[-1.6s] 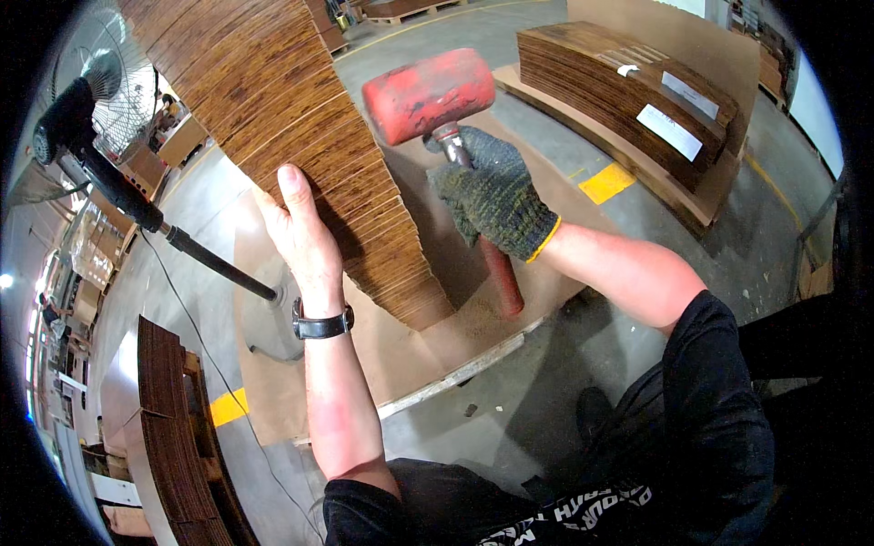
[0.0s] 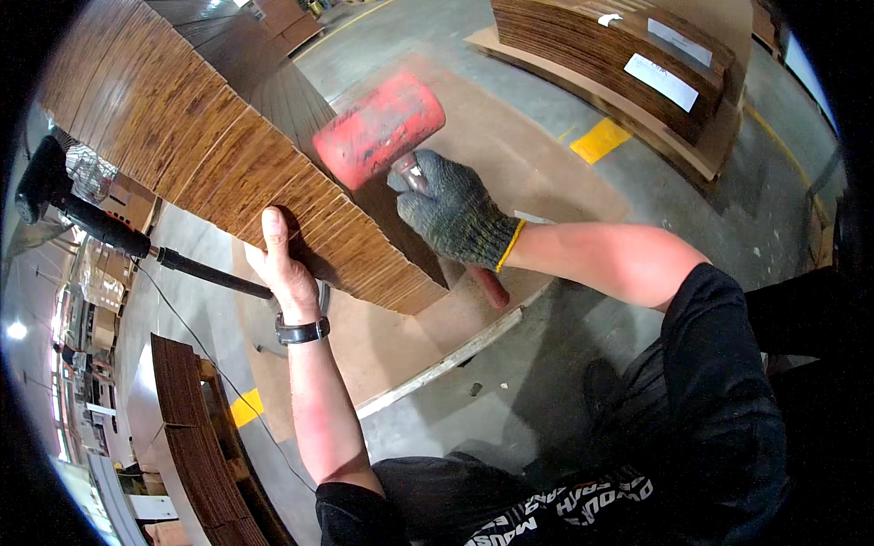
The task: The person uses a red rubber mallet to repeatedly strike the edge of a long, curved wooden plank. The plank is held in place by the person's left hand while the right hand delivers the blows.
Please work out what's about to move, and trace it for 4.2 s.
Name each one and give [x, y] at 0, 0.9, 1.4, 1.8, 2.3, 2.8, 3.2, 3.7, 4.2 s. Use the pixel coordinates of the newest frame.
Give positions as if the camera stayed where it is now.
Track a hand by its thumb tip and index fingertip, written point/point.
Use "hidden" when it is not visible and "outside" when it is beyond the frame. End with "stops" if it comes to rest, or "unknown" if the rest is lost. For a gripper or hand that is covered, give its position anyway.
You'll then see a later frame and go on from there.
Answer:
red rubber mallet: [410, 172] [361, 170] [393, 164] [467, 184] [480, 171] [472, 163] [439, 185] [442, 186] [422, 161]
left hand: [265, 212]/[256, 189] [238, 215]/[238, 200] [238, 219]/[234, 205] [276, 211]/[273, 186] [270, 186]/[242, 175] [267, 202]/[257, 177] [262, 207]/[260, 183] stops
right hand: [406, 194]/[407, 180] [368, 196]/[357, 173] [383, 185]/[380, 171] [439, 160]/[447, 167] [462, 164]/[471, 178] [460, 177]/[466, 183] [433, 206]/[436, 206] [430, 214]/[436, 200] [409, 178]/[412, 179]

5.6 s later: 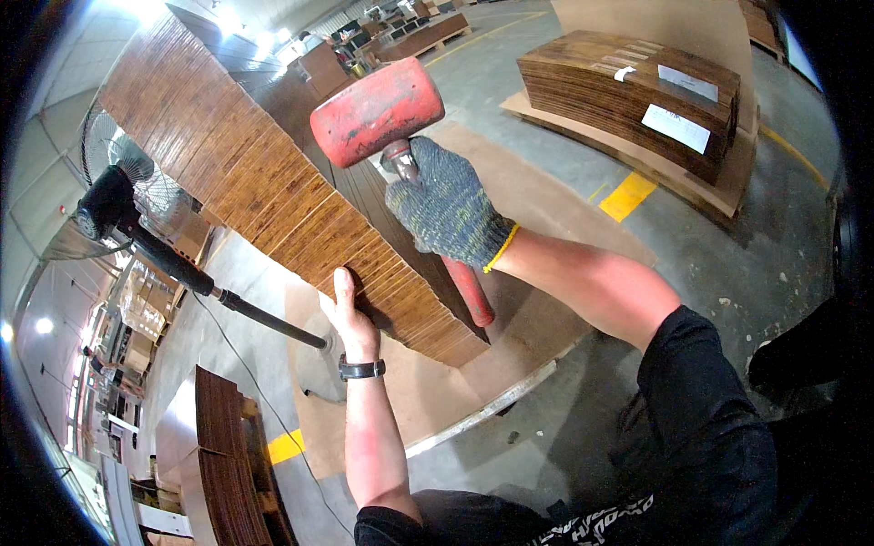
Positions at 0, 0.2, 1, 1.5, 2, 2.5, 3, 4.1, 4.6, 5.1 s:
red rubber mallet: [406, 167] [393, 150] [402, 144] [359, 99] [359, 66] [347, 61] [346, 88] [725, 330] [677, 324] [685, 327]
left hand: [339, 272]/[326, 253] [340, 272]/[325, 254] [341, 272]/[330, 253] [348, 269]/[329, 250] [347, 273]/[323, 250] [170, 161]/[178, 151] [171, 150]/[197, 143] [583, 345]/[578, 263] [633, 430]/[654, 389] [636, 453]/[656, 381]
right hand: [398, 185]/[403, 171] [383, 170]/[391, 152] [392, 166]/[402, 146] [353, 120]/[360, 109] [345, 95]/[347, 81] [331, 81]/[327, 68] [335, 123]/[343, 108] [701, 348]/[709, 338] [663, 329]/[664, 339] [675, 326]/[684, 317]

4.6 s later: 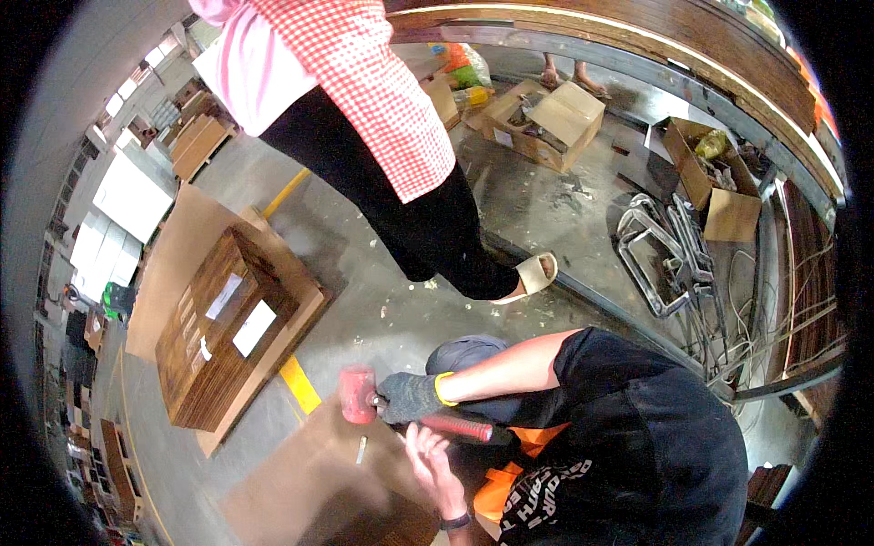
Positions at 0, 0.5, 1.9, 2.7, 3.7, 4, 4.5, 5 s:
red rubber mallet: [382, 403] [382, 404] [381, 428] [397, 416] [349, 450] [348, 474] [353, 475] hidden
left hand: [431, 446]/[415, 428] [455, 429]/[414, 420] [457, 446]/[442, 456] [454, 432]/[441, 440] [383, 445]/[386, 449] [374, 473]/[374, 484] [426, 453]/[415, 463] [366, 427]/[367, 426]
right hand: [384, 415]/[392, 409] [382, 408]/[378, 397] [396, 446]/[399, 431] [402, 410]/[402, 404] [455, 426]/[440, 418] [464, 427]/[435, 424] [401, 407]/[403, 419] [398, 339]/[400, 338]

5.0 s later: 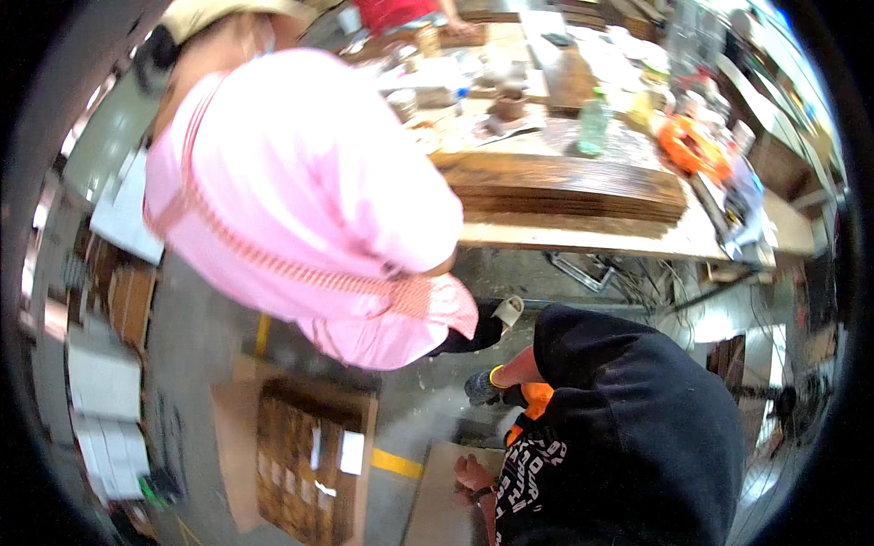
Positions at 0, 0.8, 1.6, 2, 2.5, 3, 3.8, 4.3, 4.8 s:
worn white rectangular block: hidden [760, 210] [760, 210] [737, 183] [738, 179] [736, 183] [757, 138] [643, 232] [510, 464]
right hand: [481, 401]/[477, 399] [579, 303]/[565, 287] [754, 176]/[757, 173] [752, 199]/[755, 200] [739, 196]/[750, 181] [742, 212]/[748, 181] [762, 155]/[775, 136] [700, 261]/[630, 178] [543, 453]/[471, 450]

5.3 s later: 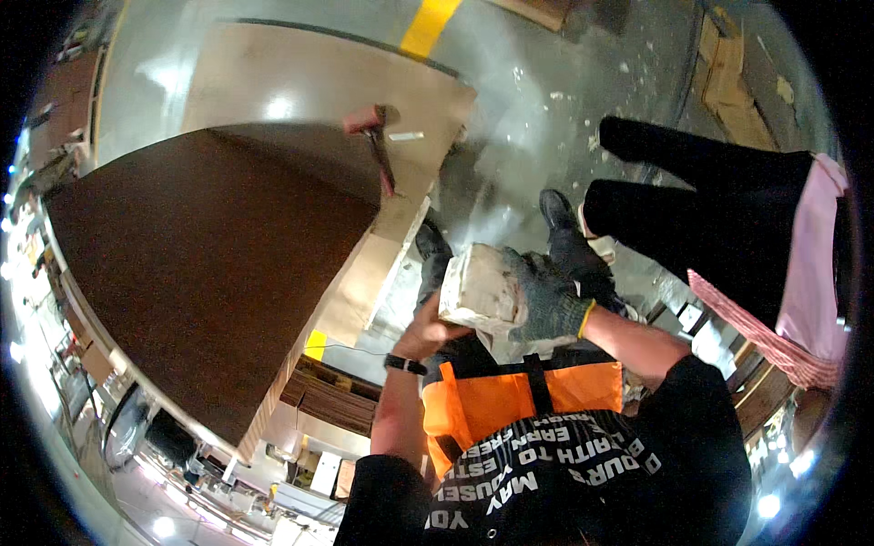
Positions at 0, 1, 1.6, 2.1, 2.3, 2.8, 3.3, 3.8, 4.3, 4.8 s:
red rubber mallet: [376, 145] [376, 145] [376, 145] [376, 145] [376, 145] [376, 145] [376, 145] [375, 137] [365, 191] [361, 214]
worn white rectangular block: [485, 289] [492, 278] [479, 264] [501, 269] [506, 267] [492, 266] hidden hidden hidden hidden
left hand: [446, 328]/[458, 287] [455, 263]/[444, 232] [455, 294]/[459, 272] [388, 306]/[391, 298] [426, 301]/[427, 300] [433, 306]/[434, 308] [422, 304]/[424, 306] [336, 308]/[307, 306] [328, 283]/[314, 277] [328, 285]/[321, 275]
right hand: [511, 328]/[508, 254] [492, 267]/[487, 261] [510, 255]/[506, 250] [509, 252]/[507, 247] [529, 254]/[527, 249] [503, 246]/[503, 240] [399, 176]/[397, 167] [381, 164]/[383, 161] [373, 211]/[361, 190] [369, 228]/[354, 210]

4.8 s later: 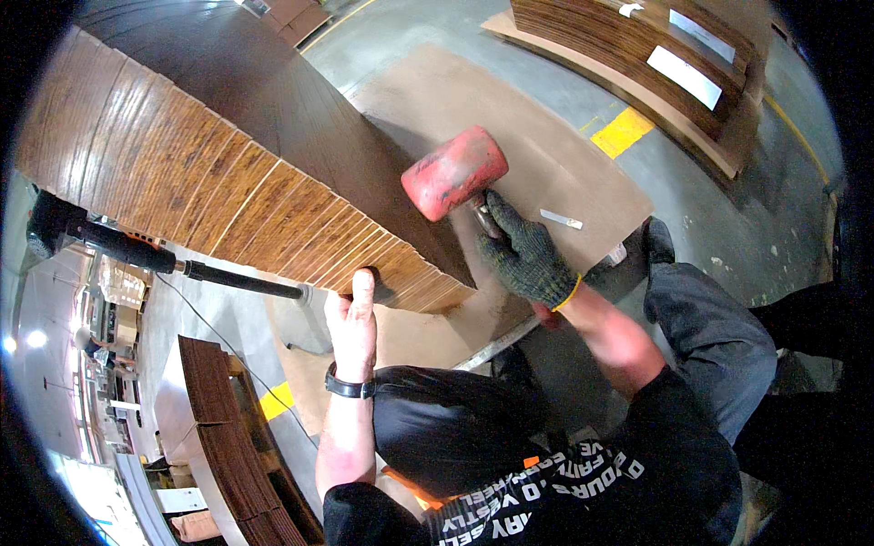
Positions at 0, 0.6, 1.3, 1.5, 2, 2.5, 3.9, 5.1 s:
red rubber mallet: [485, 217] [479, 226] [483, 217] [455, 226] [457, 224] [459, 196] [420, 124] [385, 136]
left hand: [363, 273]/[364, 264] [355, 276]/[361, 267] [349, 276]/[356, 269] [349, 275]/[358, 271] [350, 274]/[365, 275] [300, 265]/[313, 256] [239, 251]/[224, 224] [154, 209]/[173, 173]
right hand: [481, 243]/[482, 198] [481, 255]/[483, 208] [475, 244]/[487, 192] [464, 256]/[467, 204] [464, 246]/[469, 194] [450, 225]/[455, 168] [407, 166]/[413, 88] [381, 175]/[387, 90]

